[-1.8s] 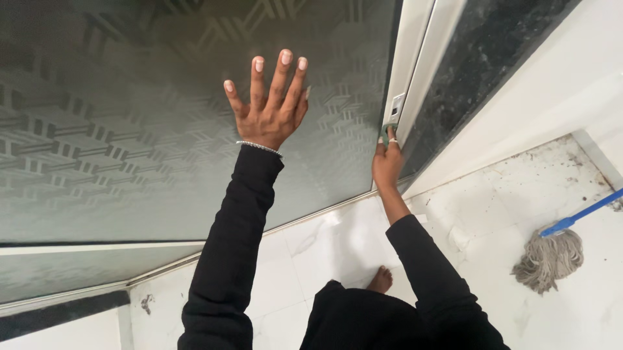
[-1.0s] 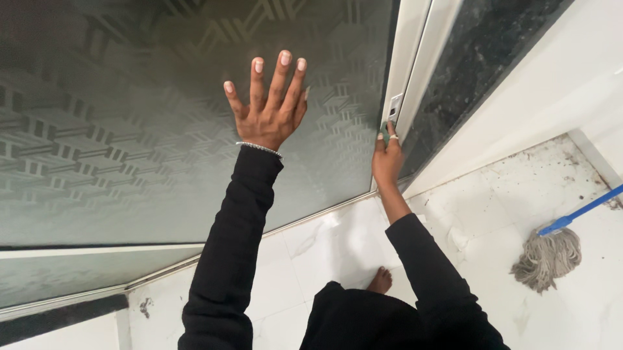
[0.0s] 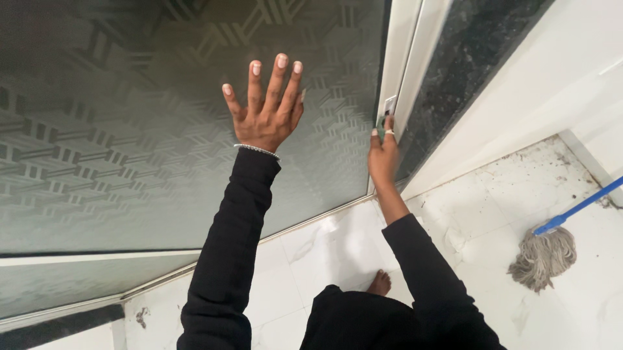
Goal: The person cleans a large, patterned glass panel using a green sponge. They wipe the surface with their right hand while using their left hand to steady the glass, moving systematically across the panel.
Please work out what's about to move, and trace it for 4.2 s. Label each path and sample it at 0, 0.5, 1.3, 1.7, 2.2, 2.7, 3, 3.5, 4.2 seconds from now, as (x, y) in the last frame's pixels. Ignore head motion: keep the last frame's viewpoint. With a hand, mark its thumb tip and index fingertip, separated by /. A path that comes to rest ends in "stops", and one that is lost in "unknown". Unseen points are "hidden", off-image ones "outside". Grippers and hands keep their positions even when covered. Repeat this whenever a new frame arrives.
green sponge: (382, 127) (386, 130) (380, 120) (376, 130) (369, 93) (380, 77) (372, 75) (368, 73) (377, 63)
right hand: (377, 134)/(390, 118) (383, 127)/(390, 115) (375, 128)/(388, 108) (371, 141)/(385, 117) (361, 117)/(367, 82) (367, 101)/(380, 69) (354, 97)/(372, 66) (347, 96)/(372, 61) (365, 85)/(383, 54)

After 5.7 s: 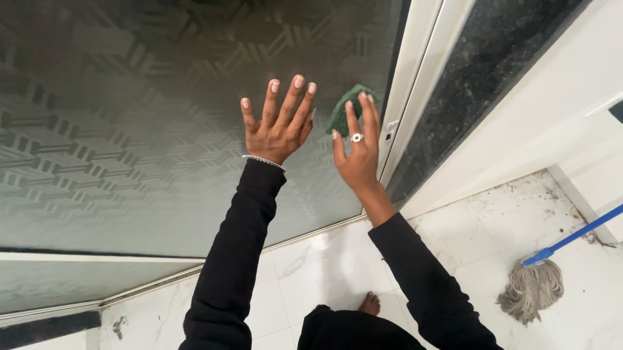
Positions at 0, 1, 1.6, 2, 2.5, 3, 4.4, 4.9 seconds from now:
green sponge: (349, 110) (345, 110) (329, 114) (343, 96) (279, 105) (234, 138) (237, 127) (212, 123)
left hand: (308, 108)/(313, 82) (301, 108)/(306, 81) (298, 108)/(302, 81) (285, 111)/(297, 87) (213, 147)/(217, 131) (193, 159)/(189, 142) (191, 170)/(178, 148) (168, 176)/(145, 158)
right hand: (338, 132)/(350, 102) (327, 126)/(339, 104) (317, 129)/(326, 106) (329, 107)/(345, 84) (270, 121)/(278, 97) (225, 152)/(228, 133) (228, 140)/(233, 118) (194, 153)/(210, 119)

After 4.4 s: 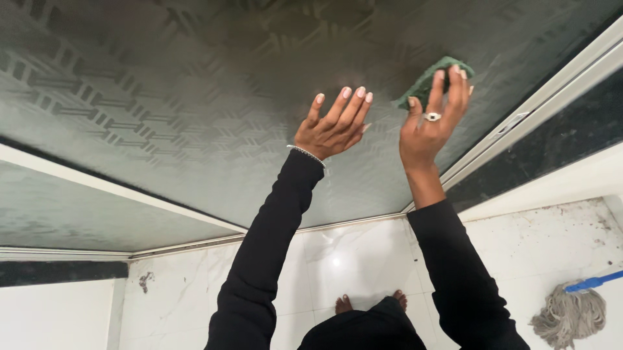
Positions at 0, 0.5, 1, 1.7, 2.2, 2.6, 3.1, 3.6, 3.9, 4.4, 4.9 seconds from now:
green sponge: (432, 84) (414, 74) (387, 99) (354, 90) (339, 110) (357, 126) (345, 124) (303, 129) (285, 127) (235, 152) (146, 169)
left hand: (363, 121)/(370, 95) (325, 125)/(322, 101) (293, 133)/(281, 108) (289, 135)/(278, 109) (288, 133)/(278, 107) (288, 133)/(277, 107) (283, 131)/(278, 108) (283, 134)/(274, 108) (299, 155)/(292, 135) (243, 163)/(231, 152) (159, 177)/(137, 169)
right hand: (411, 96)/(436, 72) (374, 104)/(414, 70) (337, 132)/(376, 101) (305, 135)/(338, 99) (298, 148)/(325, 117) (314, 152)/(348, 125) (332, 144)/(334, 122) (308, 140)/(294, 133) (283, 139)/(281, 138) (317, 121)/(318, 108) (324, 123)/(326, 105)

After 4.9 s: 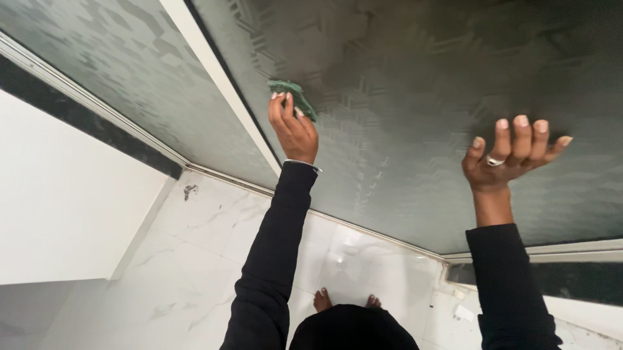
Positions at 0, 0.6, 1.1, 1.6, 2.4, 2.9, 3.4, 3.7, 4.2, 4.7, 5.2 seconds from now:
green sponge: (293, 98) (280, 97) (384, 134) (296, 98) (328, 114) (351, 118) (331, 114) (392, 130) (481, 137) (491, 140) (602, 146)
left hand: (297, 110)/(288, 94) (276, 97)/(270, 88) (380, 148)/(387, 134) (298, 110)/(292, 94) (330, 124)/(327, 111) (350, 129)/(351, 114) (334, 125)/(329, 111) (388, 144)/(394, 128) (460, 156)/(486, 139) (432, 117)/(445, 97) (427, 113)/(439, 86)
right hand: (480, 140)/(497, 123) (487, 142)/(507, 127) (492, 138)/(513, 124) (495, 140)/(515, 126) (496, 141)/(516, 127) (497, 141)/(518, 126) (496, 142)/(517, 127) (495, 141)/(516, 128) (476, 152)/(511, 133) (471, 149)/(487, 129) (571, 163)/(607, 141)

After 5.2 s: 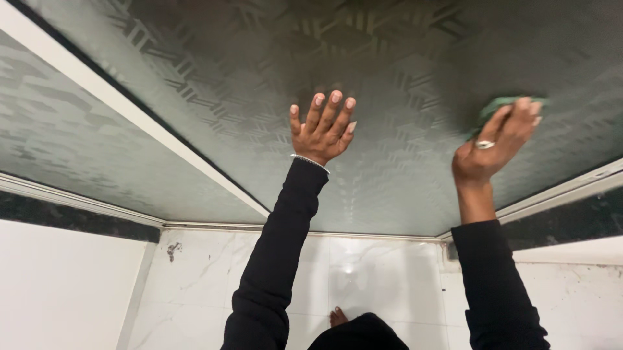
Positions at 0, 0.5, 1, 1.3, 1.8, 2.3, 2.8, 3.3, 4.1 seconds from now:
green sponge: (506, 110) (531, 100) (548, 116) (599, 113) (480, 116) (604, 109) (576, 103) (562, 110) hidden
right hand: (489, 131)/(508, 105) (481, 114)/(547, 101) (504, 129)/(565, 115) (556, 122)/(615, 115) (426, 139)/(475, 115) (573, 116)/(619, 114) (530, 113)/(592, 109) (514, 120)/(567, 116) (600, 118)/outside

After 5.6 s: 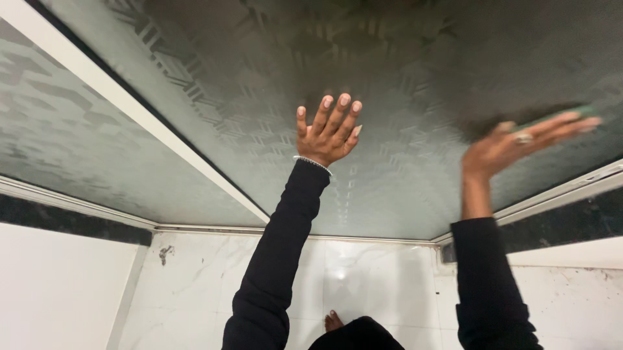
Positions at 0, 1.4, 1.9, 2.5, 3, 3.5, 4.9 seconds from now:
green sponge: (553, 119) (525, 122) (494, 128) (419, 132) (489, 122) (411, 129) (476, 124)
right hand: (510, 129)/(568, 121) (494, 121)/(544, 122) (456, 135)/(512, 126) (374, 153)/(415, 129) (455, 132)/(504, 121) (378, 143)/(406, 122) (463, 135)/(494, 114)

